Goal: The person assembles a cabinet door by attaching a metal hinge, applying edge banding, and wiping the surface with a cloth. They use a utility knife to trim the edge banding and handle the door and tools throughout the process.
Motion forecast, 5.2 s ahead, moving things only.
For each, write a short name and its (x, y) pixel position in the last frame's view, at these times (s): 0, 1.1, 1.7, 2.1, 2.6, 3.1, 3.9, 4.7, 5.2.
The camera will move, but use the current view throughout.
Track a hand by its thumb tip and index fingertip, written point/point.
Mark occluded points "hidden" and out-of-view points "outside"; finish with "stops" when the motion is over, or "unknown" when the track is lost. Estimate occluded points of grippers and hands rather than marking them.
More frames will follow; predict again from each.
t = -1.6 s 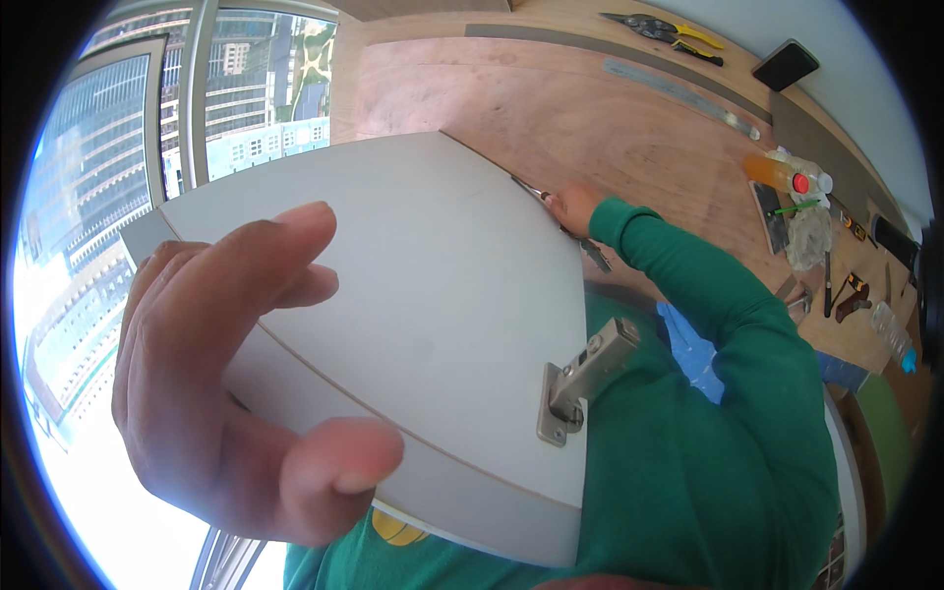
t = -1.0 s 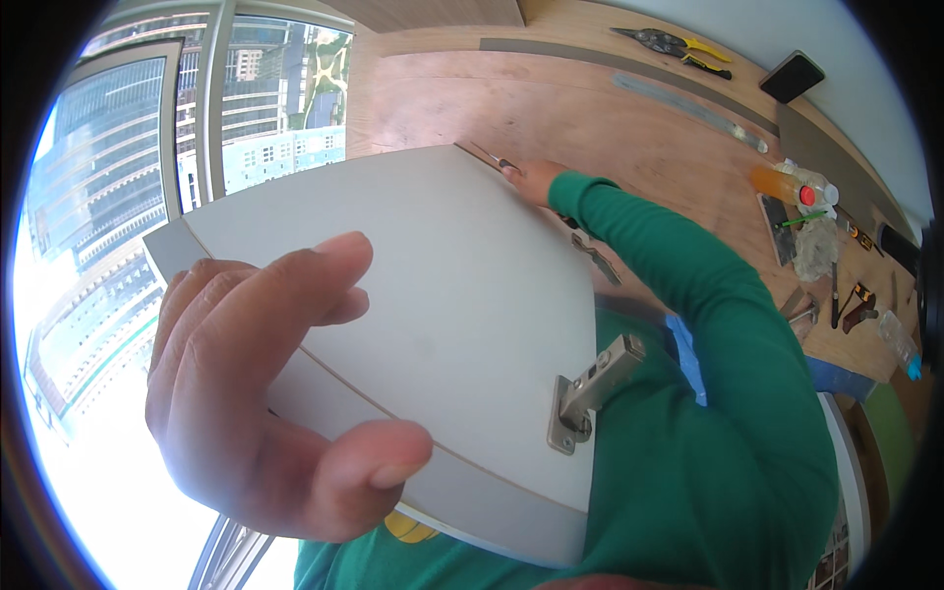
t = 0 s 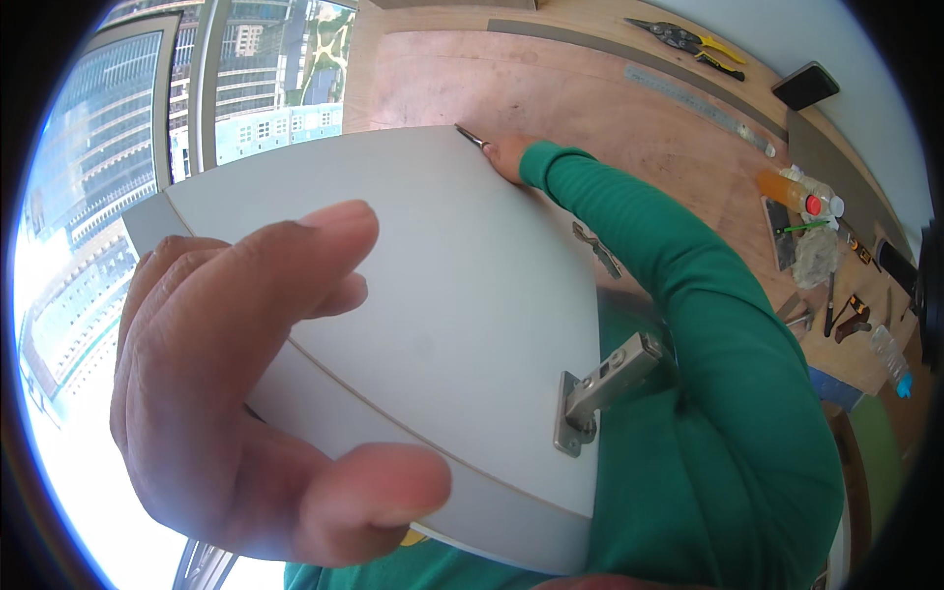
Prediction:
white cabinet door with metal hinges: (425, 317) (422, 337) (428, 312) (421, 316) (414, 329) (422, 323) (435, 315) (441, 330) (424, 322)
black and orange utility knife: (488, 147) (528, 167) (477, 141) (475, 141) (543, 183) (484, 147) (524, 173) (568, 190) (502, 157)
left hand: (429, 529)/(300, 159) (434, 534)/(307, 197) (417, 517)/(295, 199) (431, 513)/(293, 190) (467, 518)/(322, 197) (457, 534)/(314, 218) (368, 499)/(262, 187) (433, 509)/(302, 187) (429, 527)/(310, 184)
right hand: (485, 145)/(500, 155) (530, 168)/(543, 185) (477, 140)/(488, 148) (473, 138)/(489, 149) (542, 181)/(559, 195) (484, 146)/(500, 161) (524, 172)/(541, 184) (569, 191)/(582, 209) (502, 155)/(518, 169)

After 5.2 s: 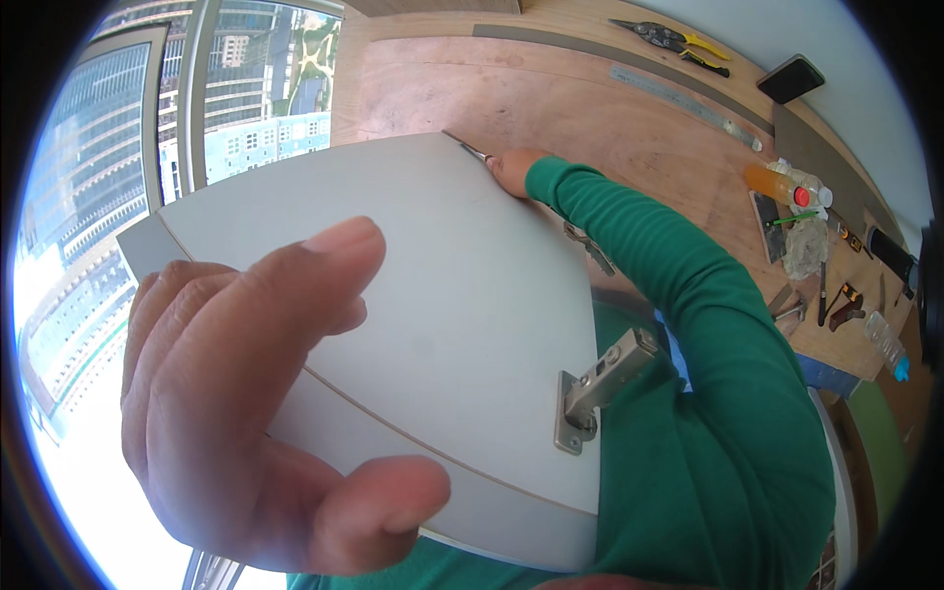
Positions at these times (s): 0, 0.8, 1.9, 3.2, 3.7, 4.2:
white cabinet door with metal hinges: (420, 322) (409, 392) (416, 342) (448, 368) (450, 276) (468, 281)
black and orange utility knife: (491, 161) (585, 226) (671, 168) (681, 200) stops
left hand: (432, 523)/(305, 190) (395, 471)/(282, 190) (210, 402)/(201, 359) (167, 348)/(176, 258) (140, 191)/(188, 121) (149, 205)/(198, 132)
right hand: (491, 158)/(507, 172) (586, 225)/(607, 241) (655, 186)/(664, 178) (679, 381)/(681, 380) (669, 387)/(668, 390) (676, 258)/(689, 250)

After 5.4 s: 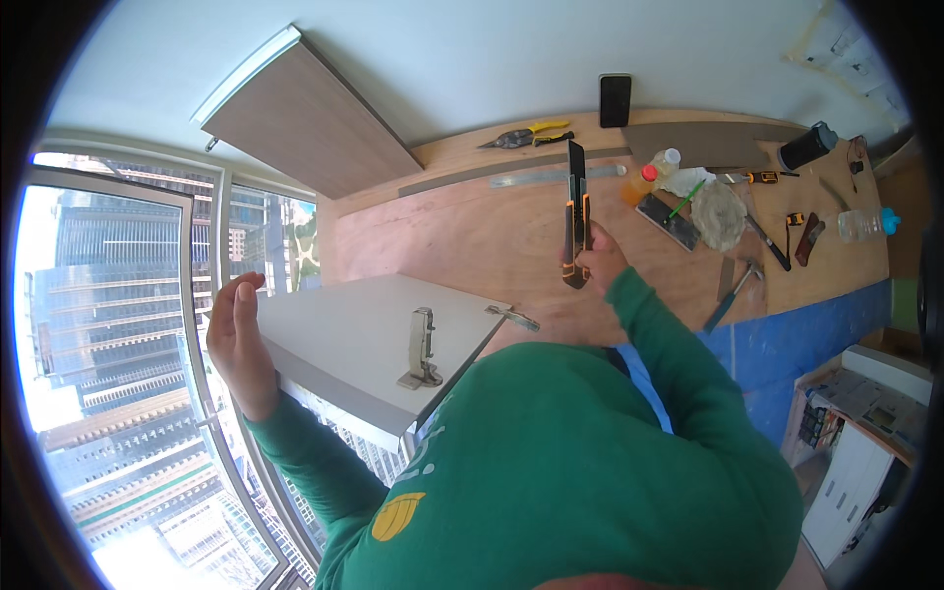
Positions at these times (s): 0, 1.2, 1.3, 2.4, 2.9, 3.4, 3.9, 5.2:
white cabinet door with metal hinges: (376, 327) (336, 340) (338, 340) (331, 332) (332, 328) (330, 334) (338, 336) (340, 338)
black and orange utility knife: (577, 221) (434, 210) (432, 211) (427, 203) (439, 203) (419, 226) (419, 230) (418, 234)
left hand: (240, 284)/(254, 274) (337, 254)/(319, 229) (337, 252)/(319, 226) (273, 214)/(293, 209) (303, 226)/(301, 201) (311, 234)/(304, 194) (315, 232)/(312, 202) (327, 246)/(311, 205)
right hand: (576, 256)/(568, 234) (432, 226)/(442, 238) (430, 226)/(441, 237) (422, 217)/(443, 231) (440, 214)/(449, 232) (429, 221)/(451, 241) (427, 227)/(453, 244) (424, 232)/(450, 246)

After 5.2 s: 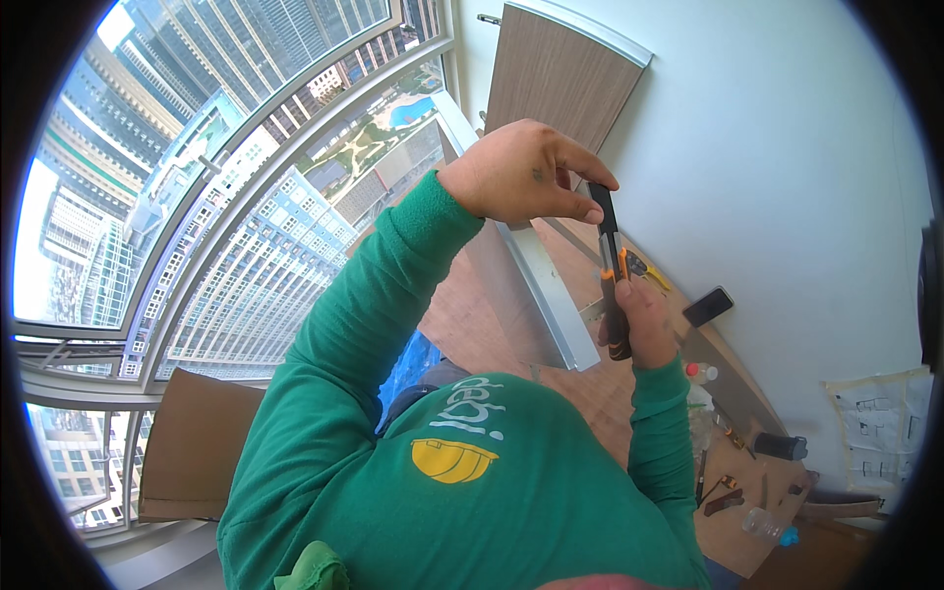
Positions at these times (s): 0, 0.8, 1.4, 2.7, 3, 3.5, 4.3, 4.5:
black and orange utility knife: (614, 273) (615, 272) (611, 274) (672, 290) stops
left hand: (598, 220)/(605, 184) (608, 227)/(604, 183) (592, 210)/(571, 203) (586, 168)/(556, 184) (586, 164)/(555, 183) (582, 169)/(548, 185) stops
right hand: (621, 278)/(609, 298) (623, 277)/(607, 296) (618, 282)/(608, 302) (661, 313)/(653, 315) (660, 313)/(654, 312) (660, 314)/(652, 316) (665, 322)/(657, 313) (664, 321)/(656, 312)

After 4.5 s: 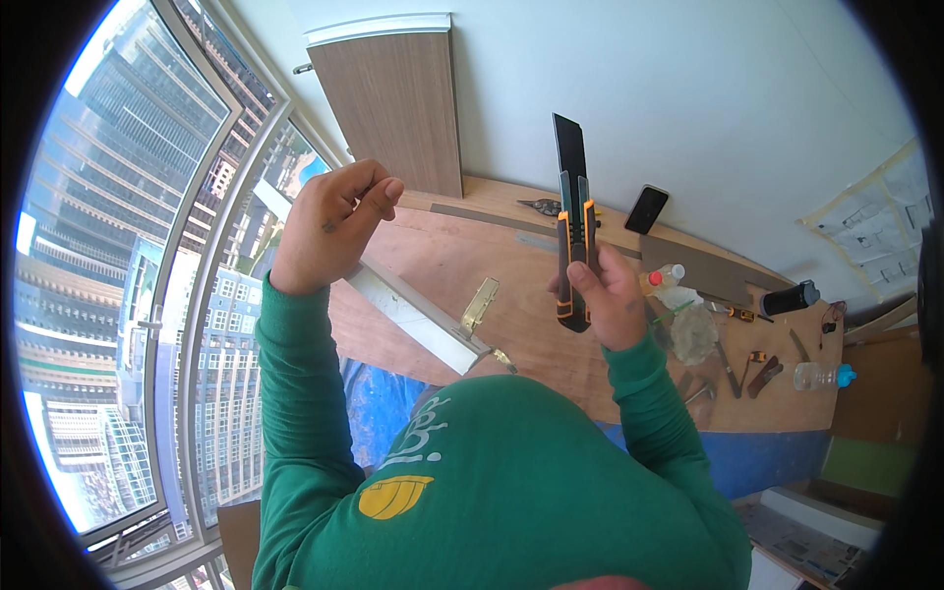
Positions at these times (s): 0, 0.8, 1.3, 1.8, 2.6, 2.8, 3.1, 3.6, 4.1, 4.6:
white cabinet door with metal hinges: (383, 292) (423, 299) (431, 297) (423, 295) (427, 293) (426, 295) (427, 300) (427, 295) (430, 295) (436, 298)
black and orange utility knife: (575, 226) (546, 199) (573, 321) (574, 340) stops
left hand: (400, 180)/(383, 203) (366, 192)/(360, 208) (374, 185)/(366, 203) (374, 186)/(368, 198) (379, 180)/(374, 191) (376, 184)/(373, 194) (373, 186)/(373, 195) (374, 176)/(374, 192) (384, 179)/(379, 188) (391, 185)/(386, 187)
right hand: (574, 263)/(566, 256) (541, 233)/(536, 218) (565, 322)/(576, 322) (569, 341)/(584, 341) (567, 348)/(573, 347) (572, 345)/(574, 348) (578, 352)/(579, 360) (559, 347)/(563, 360) (551, 346)/(555, 360) (558, 352)/(563, 353)

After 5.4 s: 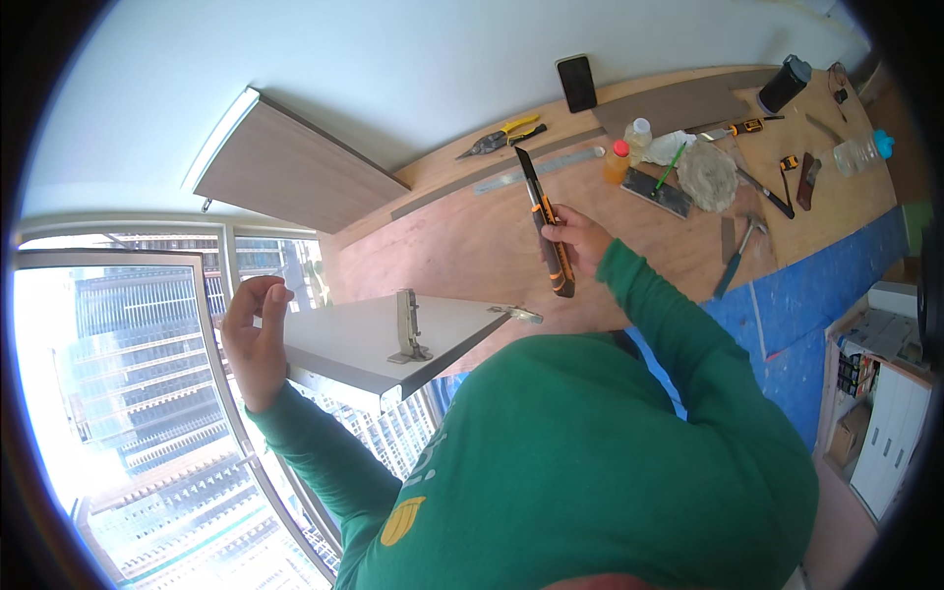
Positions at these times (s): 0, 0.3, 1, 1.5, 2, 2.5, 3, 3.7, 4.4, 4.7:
white cabinet door with metal hinges: (381, 336) (381, 341) (380, 339) (381, 337) (381, 338) (371, 340) (368, 341) (367, 342) (322, 355) (322, 351)
black and orange utility knife: (547, 226) (543, 202) (552, 174) (536, 181) (528, 190) (514, 172) (459, 199) (457, 196) (268, 237) (265, 224)
left hand: (276, 287)/(279, 284) (276, 294)/(279, 289) (277, 287)/(279, 283) (278, 286)/(279, 282) (279, 289)/(281, 285) (282, 291)/(282, 288) (282, 293)/(281, 290) (282, 288)/(284, 286) (301, 279)/(299, 286) (297, 283)/(296, 274)
right hand: (546, 228)/(536, 217) (553, 180)/(522, 193) (568, 150)/(529, 163) (535, 224)/(514, 140) (559, 156)/(503, 159) (617, 117)/(461, 103) (467, 239)/(465, 160) (457, 237)/(456, 163) (219, 190)/(243, 216) (236, 253)/(262, 264)

